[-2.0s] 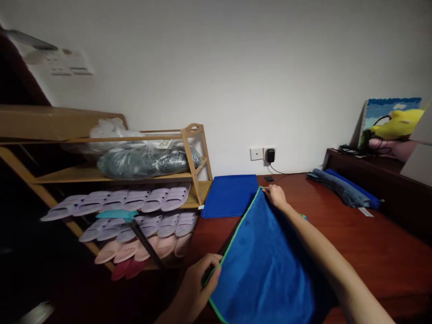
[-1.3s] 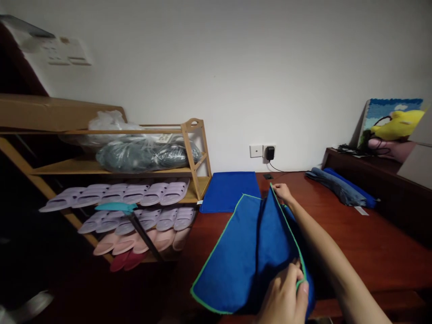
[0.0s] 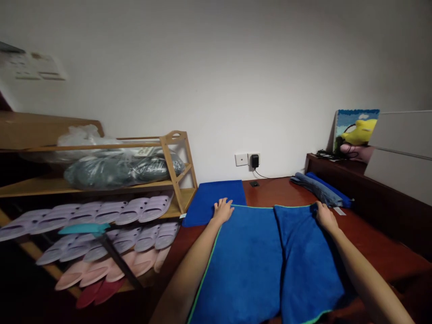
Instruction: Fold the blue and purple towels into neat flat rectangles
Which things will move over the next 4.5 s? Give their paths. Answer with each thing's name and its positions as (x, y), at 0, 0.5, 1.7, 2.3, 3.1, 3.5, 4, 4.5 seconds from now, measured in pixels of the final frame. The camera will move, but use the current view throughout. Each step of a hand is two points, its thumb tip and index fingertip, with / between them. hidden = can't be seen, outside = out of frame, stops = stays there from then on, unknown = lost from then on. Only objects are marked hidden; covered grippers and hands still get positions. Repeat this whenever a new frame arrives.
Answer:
blue towel with green trim: (271, 261) (273, 257) (254, 250) (254, 250) (245, 237) (243, 232) (247, 244) (247, 244)
left hand: (233, 206)/(233, 202) (228, 206)/(227, 206) (209, 248)/(209, 228) (210, 216)/(207, 208) (197, 206)/(198, 209) (192, 198)/(196, 196) (213, 211)/(209, 204) (200, 239)/(199, 226)
right hand: (318, 211)/(315, 202) (317, 209)/(314, 196) (295, 215)/(296, 206) (287, 209)/(288, 202) (298, 198)/(298, 198) (296, 190)/(296, 192) (285, 201)/(288, 195) (295, 215)/(294, 206)

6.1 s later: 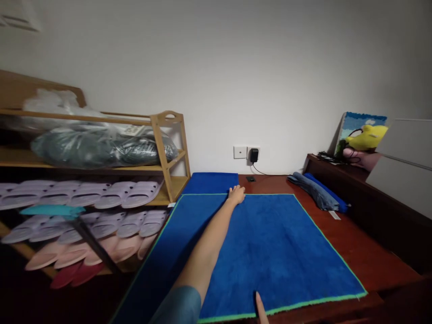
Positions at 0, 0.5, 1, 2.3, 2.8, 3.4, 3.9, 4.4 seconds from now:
blue towel with green trim: (243, 248) (243, 248) (254, 247) (280, 213) (260, 227) (235, 319) (237, 270) (236, 260)
left hand: (246, 196)/(244, 193) (247, 189)/(245, 188) (240, 178)/(243, 177) (204, 147)/(203, 144) (158, 159)/(161, 157) (151, 213)/(154, 217) (189, 206)/(186, 212) (222, 222)/(219, 208)

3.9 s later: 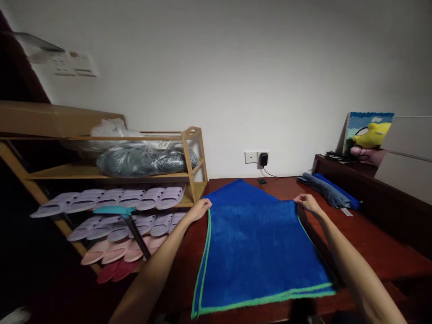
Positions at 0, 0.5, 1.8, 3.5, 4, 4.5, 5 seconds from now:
blue towel with green trim: (258, 254) (256, 249) (256, 249) (261, 218) (261, 207) (240, 206) (238, 215)
left hand: (212, 204)/(210, 209) (241, 217)/(237, 206) (226, 266)/(229, 240) (213, 193)/(207, 193) (230, 192)/(225, 193) (207, 191)/(204, 194) (196, 206)/(197, 207)
right hand: (293, 199)/(296, 203) (264, 213)/(264, 203) (285, 240)/(280, 223) (319, 171)/(319, 170) (301, 146)/(305, 150) (261, 160)/(263, 158) (242, 179)/(245, 173)

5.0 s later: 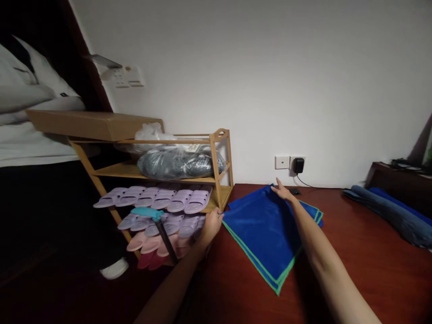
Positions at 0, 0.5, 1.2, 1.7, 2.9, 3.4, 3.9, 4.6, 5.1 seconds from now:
blue towel with green trim: (269, 232) (272, 232) (277, 232) (269, 227) (260, 206) stops
gray-blue towel with lettering: (390, 214) (390, 214) (390, 214) (390, 214) (390, 214) (398, 210) (425, 240) hidden outside
left hand: (223, 215)/(224, 216) (251, 236)/(251, 219) (279, 246)/(277, 225) (269, 264)/(276, 240) (260, 215)/(257, 204) (260, 215)/(256, 204) (254, 213)/(256, 208) (338, 303)/(333, 311) outside
right hand: (272, 186)/(275, 179) (283, 198)/(283, 194) (274, 202)/(275, 194) (277, 206)/(278, 197) (305, 210)/(306, 202) (411, 233)/(409, 230) (384, 258)/(378, 251) (355, 310)/(347, 305) (335, 240)/(338, 241)

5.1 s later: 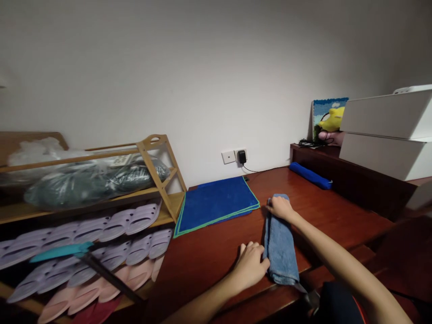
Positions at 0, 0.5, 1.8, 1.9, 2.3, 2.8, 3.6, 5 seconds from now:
gray-blue towel with lettering: (281, 241) (280, 242) (249, 242) (255, 239) (256, 239) (265, 233) (271, 231) (291, 229)
left hand: (266, 257)/(264, 265) (267, 262)/(264, 272) (249, 243)/(248, 226) (250, 247)/(252, 230) (250, 247)/(251, 231) (250, 247)/(251, 231) (242, 238)/(237, 242) (246, 245)/(246, 231)
right hand: (267, 206)/(270, 206) (264, 204)/(268, 202) (267, 232)/(261, 227) (275, 226)/(273, 223) (267, 245)/(261, 232) (301, 226)/(293, 216) (308, 224)/(303, 216) (332, 198)/(332, 202)

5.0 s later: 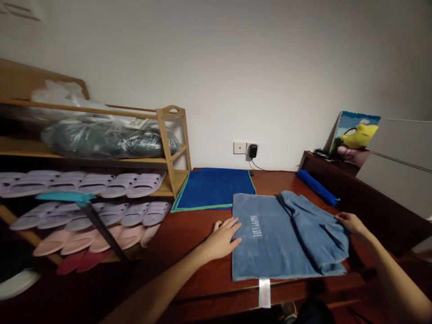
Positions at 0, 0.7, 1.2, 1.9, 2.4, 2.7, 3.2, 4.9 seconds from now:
gray-blue towel with lettering: (287, 236) (292, 239) (290, 238) (257, 250) (246, 243) (246, 242) (243, 236) (249, 248)
left hand: (240, 239)/(243, 225) (239, 211)/(238, 212) (241, 198)/(243, 201) unknown
right hand: (336, 216)/(335, 220) (325, 215)/(323, 212) (326, 211)/(328, 212) (327, 207)/(328, 207) (313, 200)/(318, 205) (304, 197)/(302, 193) (301, 190)/(300, 191) (332, 257)/(327, 238)

